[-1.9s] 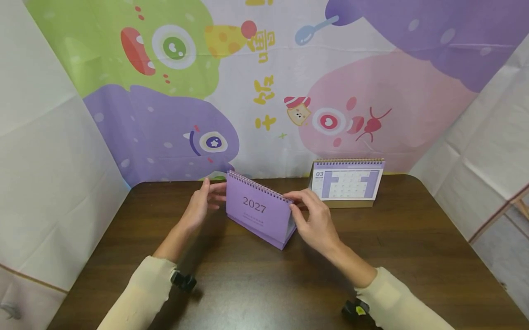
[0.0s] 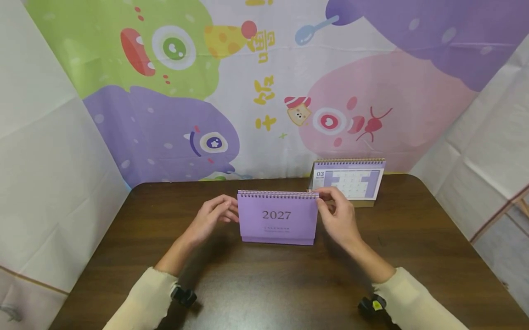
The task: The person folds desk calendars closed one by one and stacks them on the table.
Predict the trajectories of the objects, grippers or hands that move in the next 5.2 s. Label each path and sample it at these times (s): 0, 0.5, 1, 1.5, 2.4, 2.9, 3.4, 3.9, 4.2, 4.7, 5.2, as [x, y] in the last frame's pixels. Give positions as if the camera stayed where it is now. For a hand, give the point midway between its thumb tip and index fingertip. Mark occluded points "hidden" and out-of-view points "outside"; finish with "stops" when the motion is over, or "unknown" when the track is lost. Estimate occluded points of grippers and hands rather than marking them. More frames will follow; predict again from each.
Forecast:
purple 2027 desk calendar: [278, 217] [279, 219] [279, 218] [279, 219] [279, 220] [279, 220] [280, 221] [279, 224] [280, 229] [282, 234] [281, 239]
left hand: [234, 202] [235, 205] [236, 199] [240, 203] [239, 204] [239, 202] [239, 203] [239, 201] [241, 204] [243, 209] [244, 216]
right hand: [312, 195] [314, 193] [317, 192] [313, 198] [313, 198] [313, 196] [313, 196] [311, 195] [308, 196] [306, 203] [303, 209]

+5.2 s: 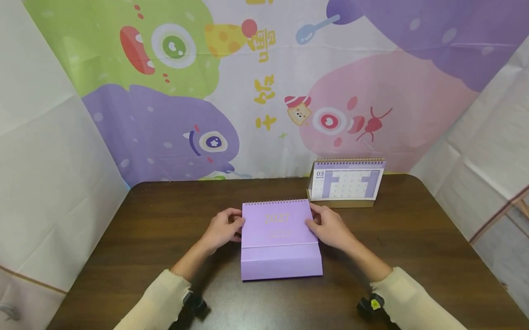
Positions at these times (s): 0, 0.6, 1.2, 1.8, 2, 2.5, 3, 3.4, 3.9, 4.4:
left hand: [244, 215] [244, 218] [245, 214] [258, 224] [263, 229] [266, 233] [266, 236] [266, 237] [266, 237] [266, 232]
right hand: [302, 209] [300, 213] [297, 213] [281, 224] [277, 231] [275, 234] [274, 237] unknown

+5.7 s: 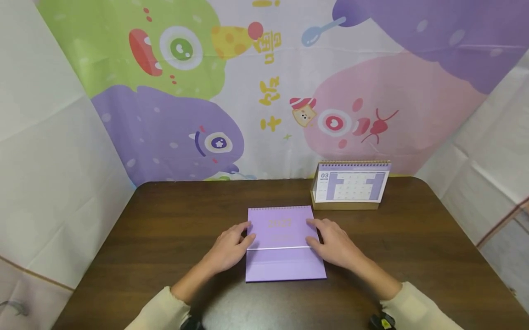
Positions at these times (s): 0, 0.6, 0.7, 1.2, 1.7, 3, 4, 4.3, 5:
purple 2027 desk calendar: [284, 242] [284, 242] [284, 242] [283, 237] [276, 237] [237, 242] [207, 243] [201, 244] [194, 246]
left hand: [252, 225] [252, 224] [251, 223] [252, 227] [248, 229] [215, 228] [190, 227] [185, 226] [178, 227]
right hand: [302, 226] [298, 230] [299, 230] [296, 228] [290, 232] [254, 237] [224, 241] [217, 241] [212, 244]

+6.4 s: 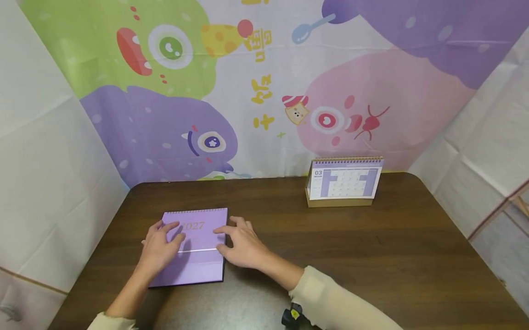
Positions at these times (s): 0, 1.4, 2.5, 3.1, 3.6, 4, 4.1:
left hand: [184, 225] [236, 213] [265, 214] [280, 208] [281, 198] [284, 192] [285, 191]
right hand: [216, 235] [261, 216] [295, 214] [314, 206] [332, 193] [348, 182] [350, 181]

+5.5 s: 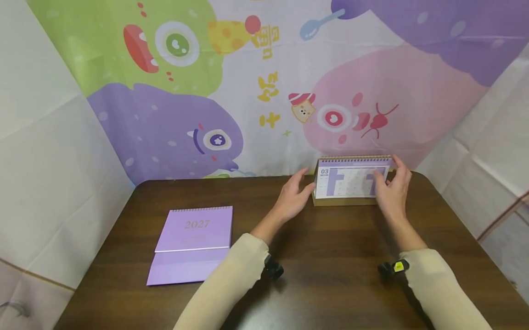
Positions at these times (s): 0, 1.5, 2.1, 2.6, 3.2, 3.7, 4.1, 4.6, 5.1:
white and purple March desk calendar: [351, 181] [352, 181] [352, 184] [352, 185] [351, 188] [348, 189] [347, 190] [346, 191] [343, 192]
left hand: [307, 174] [316, 175] [315, 174] [316, 173] [312, 171] [309, 169] [310, 167] [309, 165] [309, 163]
right hand: [377, 163] [376, 161] [378, 165] [380, 167] [380, 173] [380, 177] [378, 181] [381, 184] [379, 188]

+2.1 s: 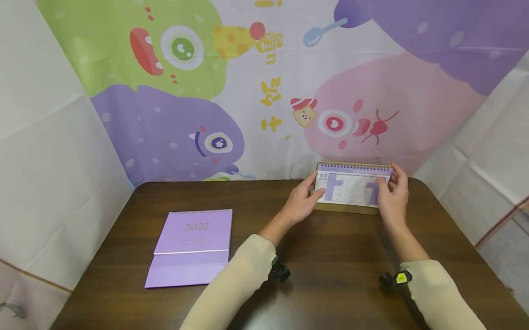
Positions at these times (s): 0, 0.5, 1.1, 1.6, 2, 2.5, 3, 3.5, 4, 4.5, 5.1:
white and purple March desk calendar: [352, 188] [352, 190] [351, 192] [348, 193] [347, 194] [346, 195] [343, 196] stops
left hand: [315, 178] [316, 177] [312, 175] [310, 173] [311, 171] [310, 169] [309, 167] [309, 168] [314, 167] [321, 171] [323, 170]
right hand: [378, 170] [380, 172] [379, 178] [379, 182] [378, 186] [381, 189] [379, 193] [377, 196] [377, 195] [369, 202] [373, 203]

